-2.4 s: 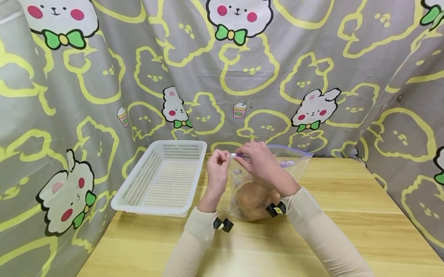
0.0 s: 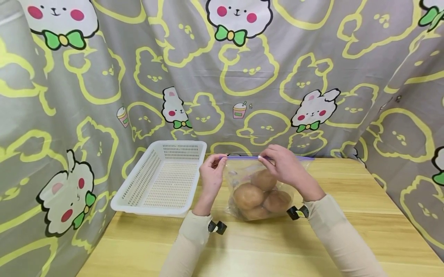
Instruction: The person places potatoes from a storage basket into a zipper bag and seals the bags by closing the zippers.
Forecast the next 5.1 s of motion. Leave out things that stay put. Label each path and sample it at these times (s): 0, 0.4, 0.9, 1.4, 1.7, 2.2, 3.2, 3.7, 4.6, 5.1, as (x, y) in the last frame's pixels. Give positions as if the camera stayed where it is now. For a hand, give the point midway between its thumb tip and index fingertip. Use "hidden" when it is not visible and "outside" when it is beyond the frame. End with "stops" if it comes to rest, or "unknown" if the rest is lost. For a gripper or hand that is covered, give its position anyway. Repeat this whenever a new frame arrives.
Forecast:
left hand: (226, 157) (225, 157) (223, 157) (222, 158) (220, 157) (220, 160) (223, 160) (229, 160) (232, 165) (232, 169)
right hand: (260, 160) (270, 160) (283, 160) (297, 159) (306, 159) (305, 159) (304, 162) (298, 154) (290, 162) (288, 163)

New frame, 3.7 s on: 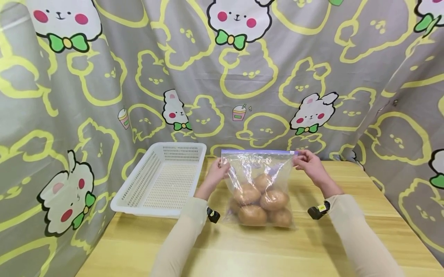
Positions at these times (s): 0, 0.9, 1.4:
right hand: (296, 156) (289, 164) (287, 165)

